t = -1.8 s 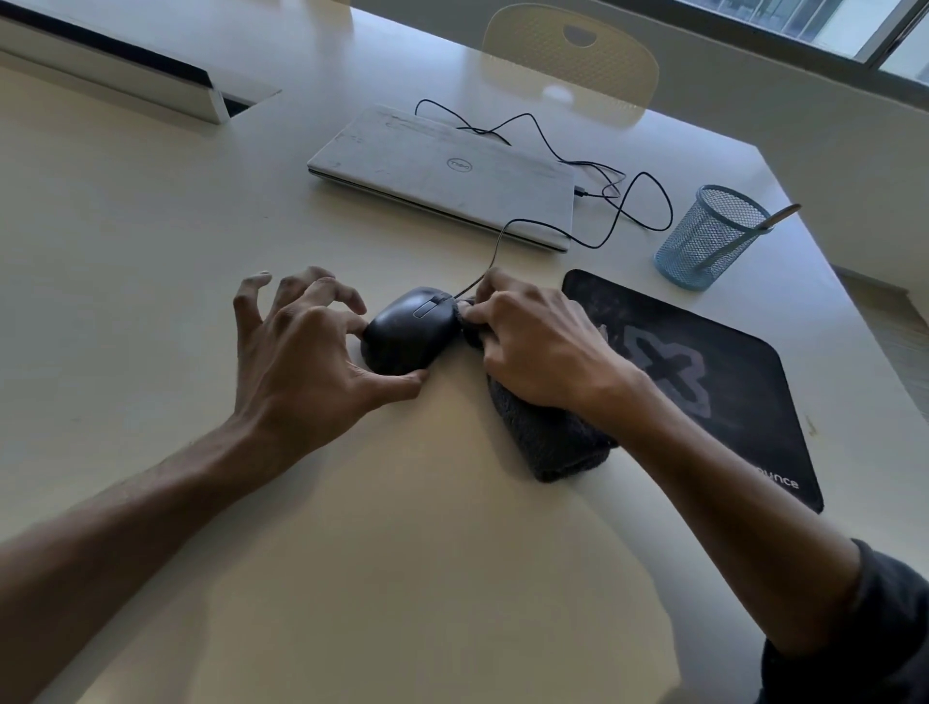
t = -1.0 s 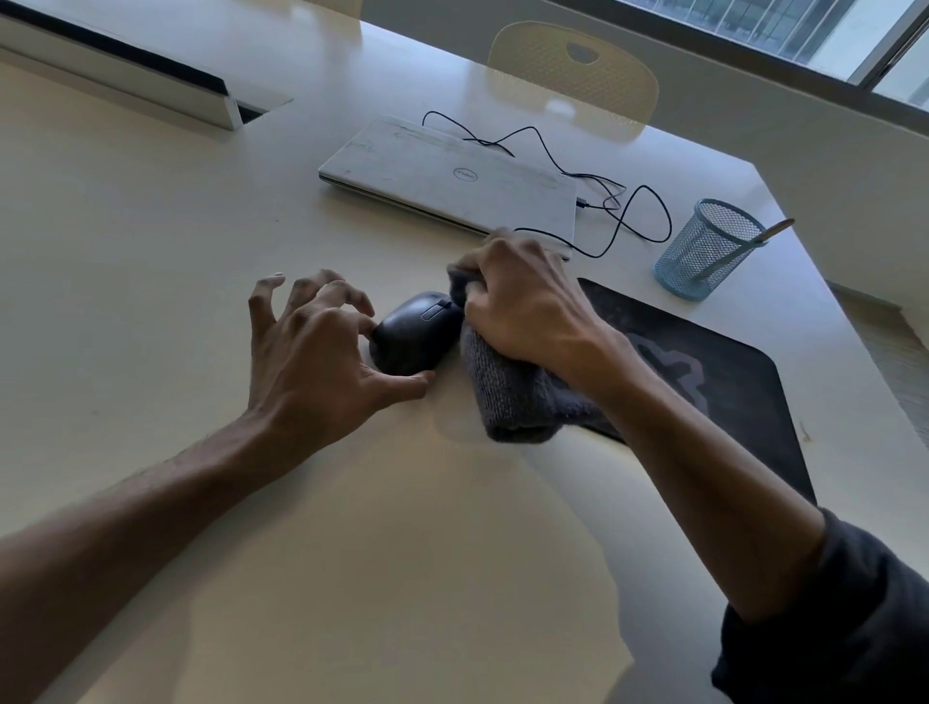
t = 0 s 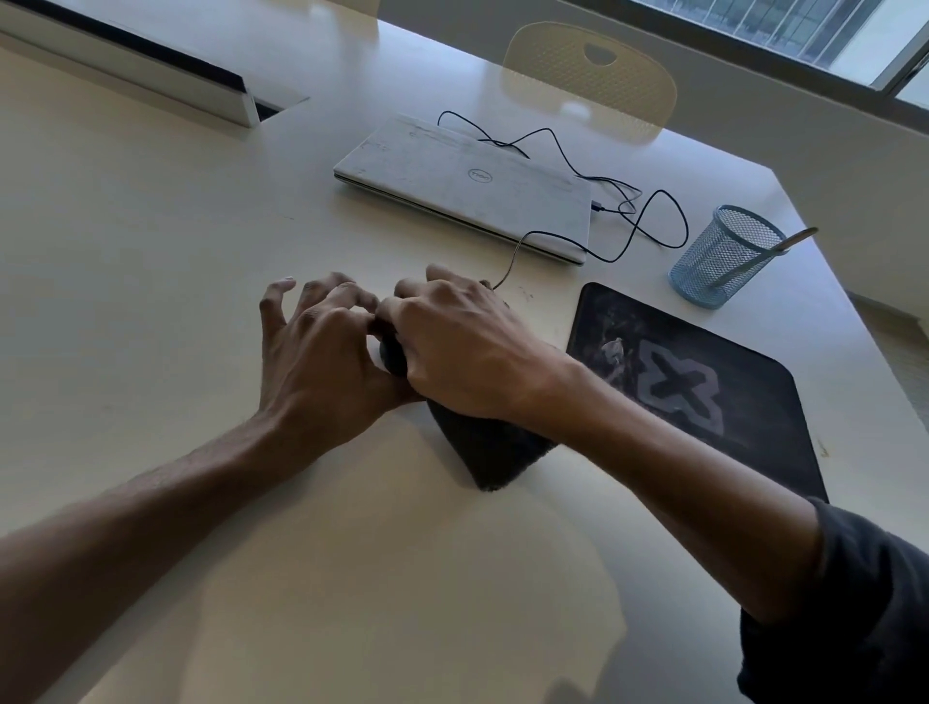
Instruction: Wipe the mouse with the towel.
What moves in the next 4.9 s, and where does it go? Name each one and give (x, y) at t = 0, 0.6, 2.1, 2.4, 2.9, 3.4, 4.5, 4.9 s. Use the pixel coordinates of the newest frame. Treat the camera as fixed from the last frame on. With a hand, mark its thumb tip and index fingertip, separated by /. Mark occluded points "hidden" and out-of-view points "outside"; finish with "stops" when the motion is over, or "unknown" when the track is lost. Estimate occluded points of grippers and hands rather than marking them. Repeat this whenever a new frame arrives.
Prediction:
dark gray towel: (486, 428) (500, 426) (545, 445) (538, 459) (521, 454) (506, 446) (522, 383) (522, 373)
right hand: (397, 328)/(393, 328) (413, 332)/(391, 321) (456, 396)/(425, 366) (483, 352)/(457, 323) (472, 351)/(444, 309) (435, 354)/(410, 323) (455, 290)/(421, 286) (445, 281)/(420, 276)

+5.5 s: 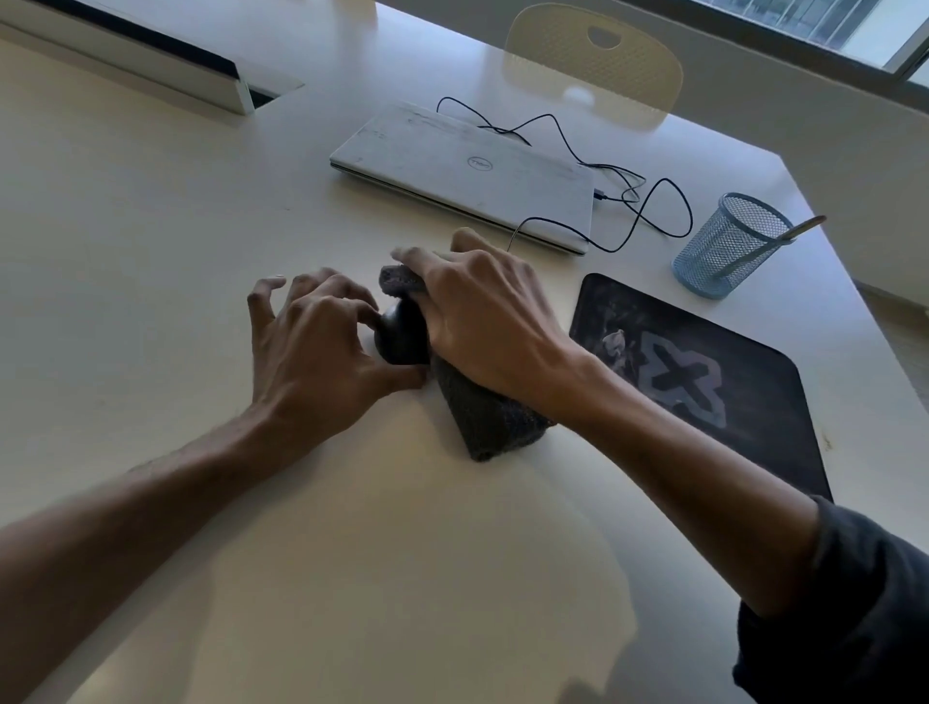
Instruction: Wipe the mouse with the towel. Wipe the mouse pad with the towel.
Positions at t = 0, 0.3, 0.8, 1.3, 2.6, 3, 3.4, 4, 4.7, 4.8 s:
dark gray towel: (482, 398) (518, 415) (520, 454) (508, 438) (652, 387) (737, 419) (759, 375) (703, 380) (702, 378) (706, 390)
left hand: (434, 367)/(386, 330) (412, 360)/(384, 337) (443, 363)/(387, 330) (442, 366)/(381, 325) (589, 423)/(559, 313) (701, 471)/(724, 383) (625, 367)/(612, 293) (577, 392)/(592, 306) stops
right hand: (407, 295)/(393, 269) (416, 358)/(385, 351) (466, 351)/(443, 303) (483, 324)/(467, 304) (691, 313)/(665, 304) (770, 319)/(708, 327) (754, 311)/(749, 277) (639, 315)/(626, 283) (643, 309)/(618, 288) (634, 332)/(608, 308)

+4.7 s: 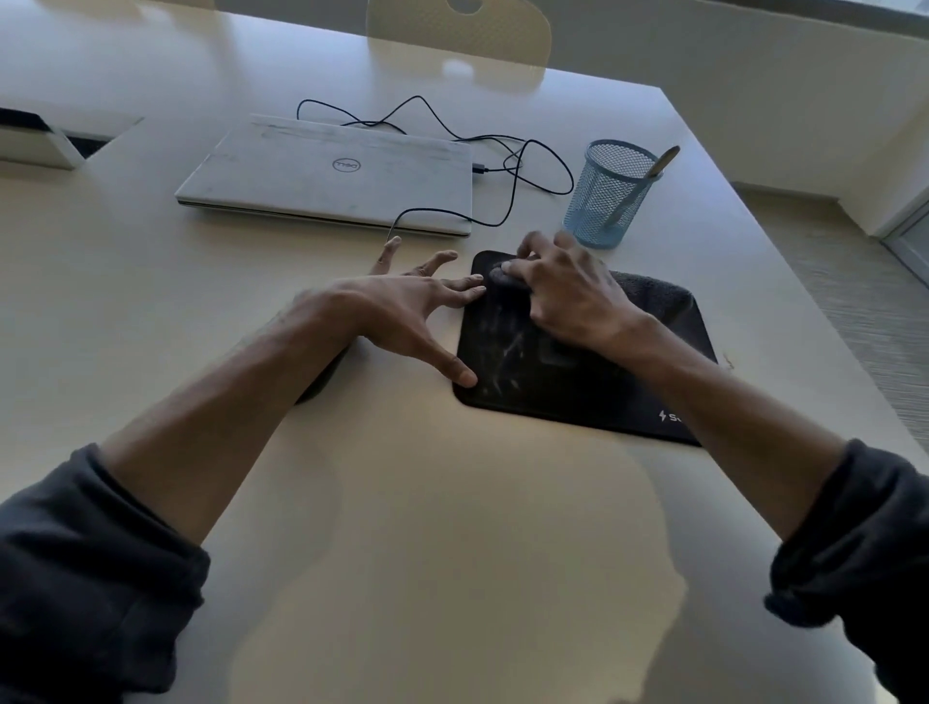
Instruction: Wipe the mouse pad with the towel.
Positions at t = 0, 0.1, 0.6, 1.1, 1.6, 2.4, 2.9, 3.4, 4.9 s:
dark gray towel: (602, 331) (604, 343) (598, 314) (609, 364) (579, 320) (643, 388) (635, 374) (611, 386) (576, 318)
right hand: (531, 278)/(505, 261) (525, 304)/(497, 284) (525, 266)/(509, 248) (494, 343)/(471, 323) (503, 276)/(486, 256) (531, 352)/(509, 325) (530, 341)/(511, 317) (492, 343)/(476, 334) (493, 258)/(479, 246)

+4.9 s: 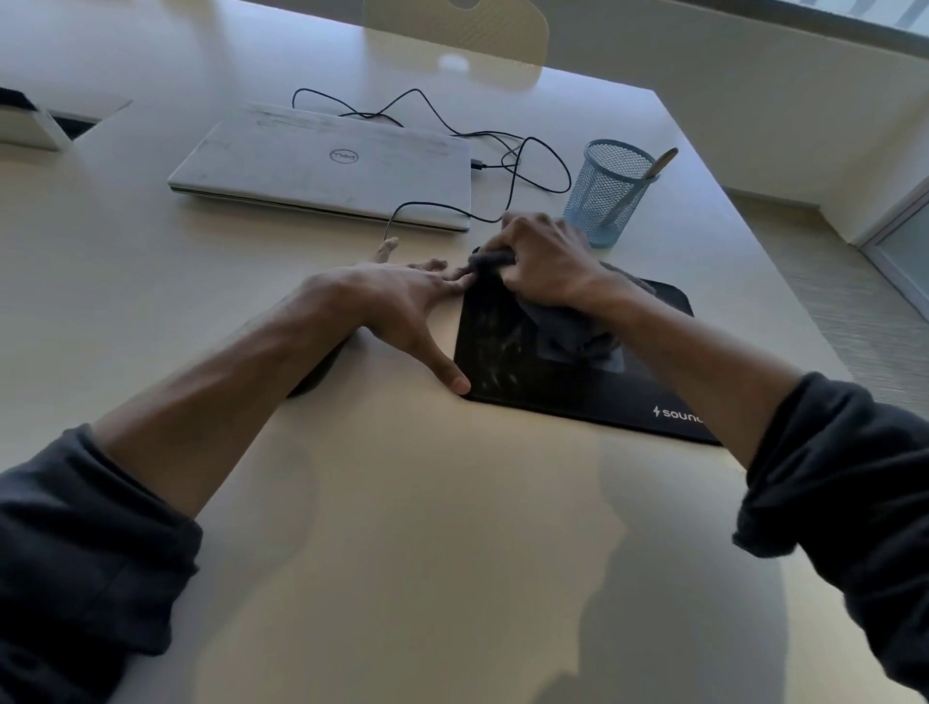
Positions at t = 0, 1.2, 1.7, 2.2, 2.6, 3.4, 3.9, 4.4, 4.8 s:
dark gray towel: (573, 316) (629, 354) (642, 396) (650, 413) (643, 411) (759, 457) (676, 432) (567, 393) (646, 337)
right hand: (492, 255)/(478, 243) (520, 314)/(503, 299) (519, 354)/(497, 343) (526, 373)/(503, 360) (515, 397)/(503, 387) (642, 352)/(626, 326) (613, 350)/(594, 319) (500, 325)/(476, 291) (587, 265)/(582, 247)

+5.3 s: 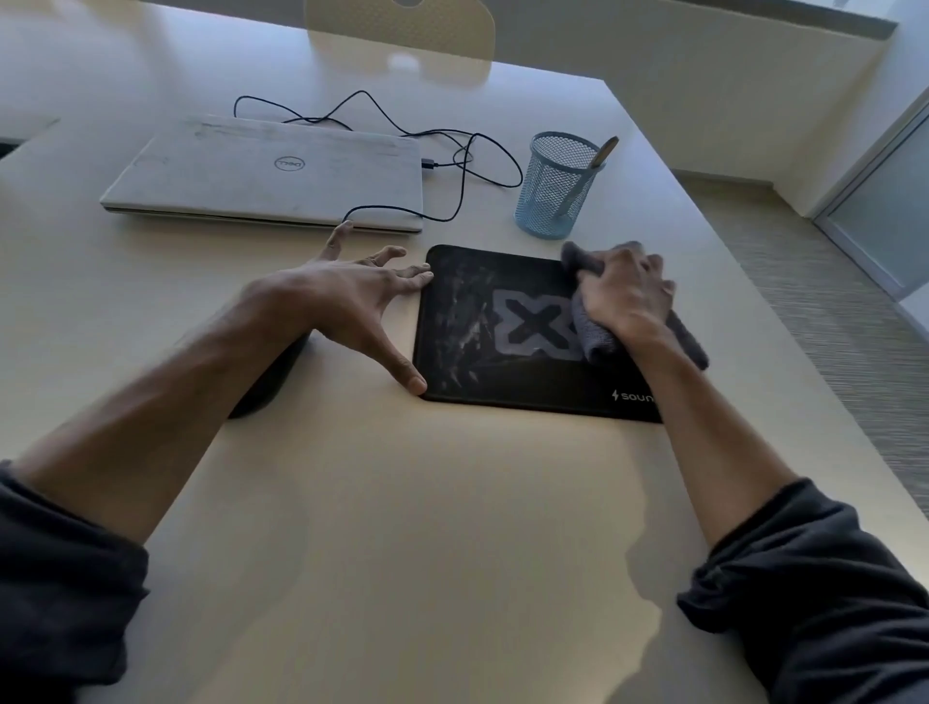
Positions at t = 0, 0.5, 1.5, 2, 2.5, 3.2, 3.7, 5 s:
dark gray towel: (617, 322) (540, 320) (549, 316) (528, 299) (555, 332) (539, 305) (528, 304) (526, 319)
left hand: (423, 384)/(436, 268) (426, 384)/(436, 266) (429, 384)/(439, 261) (426, 385)/(439, 263) (428, 383)/(437, 264) (431, 383)/(435, 262) (431, 380)/(437, 260) (431, 380)/(435, 242)
right hand: (587, 268)/(595, 257) (505, 262)/(497, 242) (456, 273)/(439, 260) (463, 244)/(451, 229) (458, 280)/(444, 275) (466, 247)/(441, 242) (452, 249)/(428, 238) (440, 290)/(403, 282)

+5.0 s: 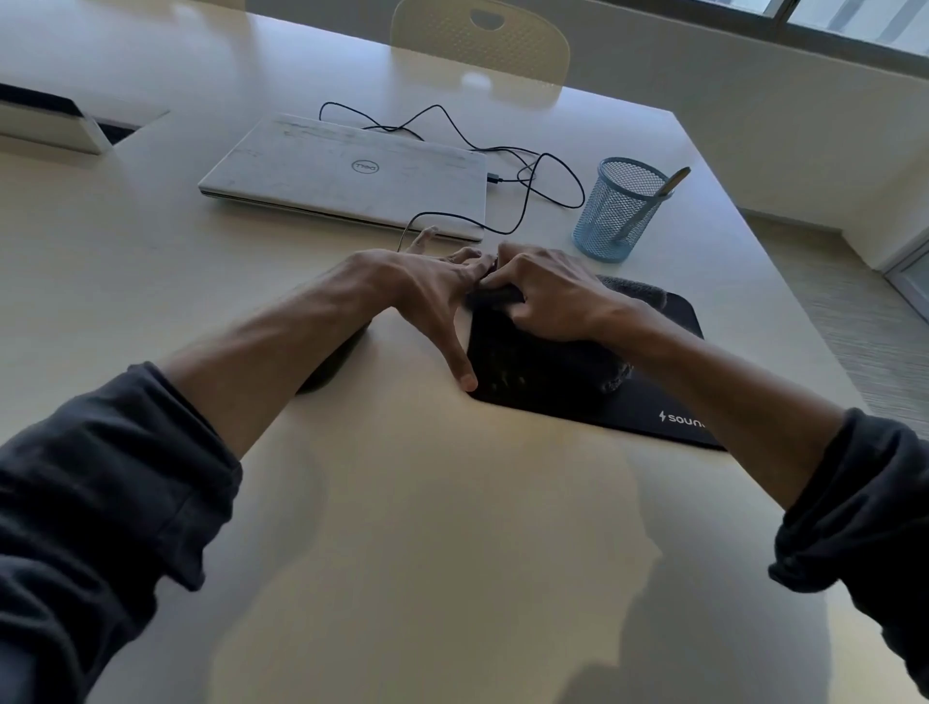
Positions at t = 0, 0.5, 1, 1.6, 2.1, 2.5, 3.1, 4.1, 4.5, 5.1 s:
dark gray towel: (576, 337) (593, 341) (612, 345) (627, 360) (621, 347) (610, 328) (575, 329) (701, 383) (597, 327) (684, 449)

